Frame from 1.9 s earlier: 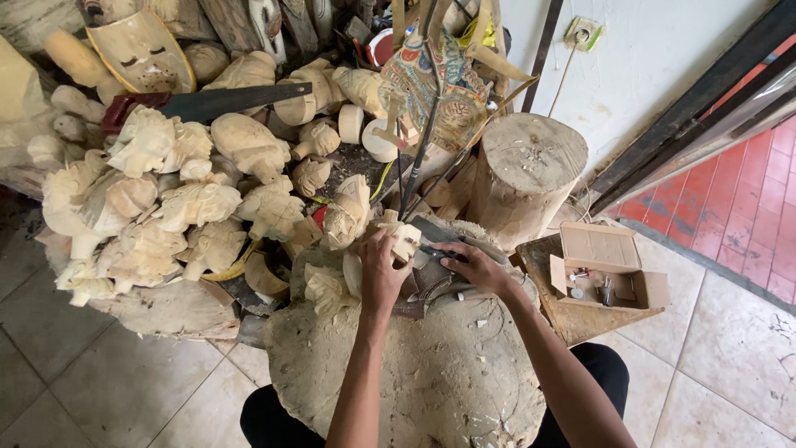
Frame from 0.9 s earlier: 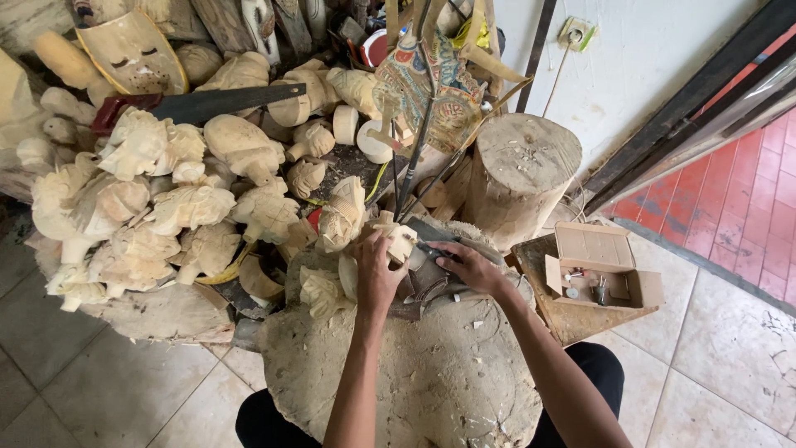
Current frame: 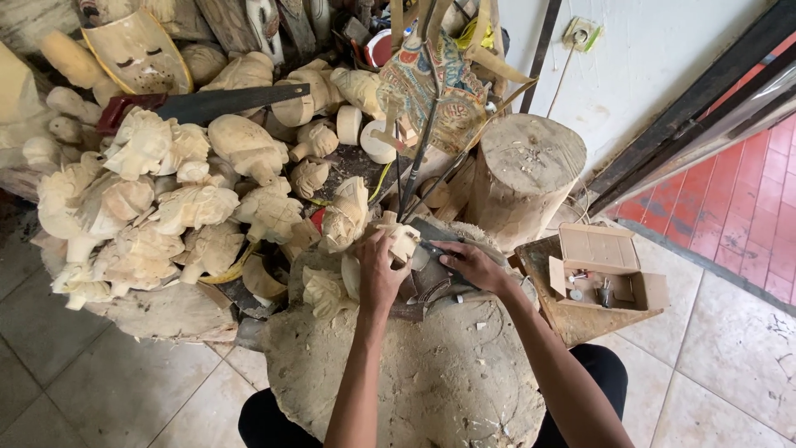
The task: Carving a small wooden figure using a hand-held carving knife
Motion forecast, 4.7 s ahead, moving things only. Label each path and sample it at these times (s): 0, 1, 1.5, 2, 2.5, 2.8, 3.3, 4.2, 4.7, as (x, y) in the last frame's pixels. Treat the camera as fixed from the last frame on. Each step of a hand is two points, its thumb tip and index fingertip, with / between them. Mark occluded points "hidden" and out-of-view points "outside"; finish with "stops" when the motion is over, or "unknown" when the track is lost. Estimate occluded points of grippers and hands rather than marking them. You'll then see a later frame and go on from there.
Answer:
left hand: (410, 264)/(395, 240) (385, 235)/(391, 242) (412, 252)/(394, 233) (414, 259)/(398, 228) stops

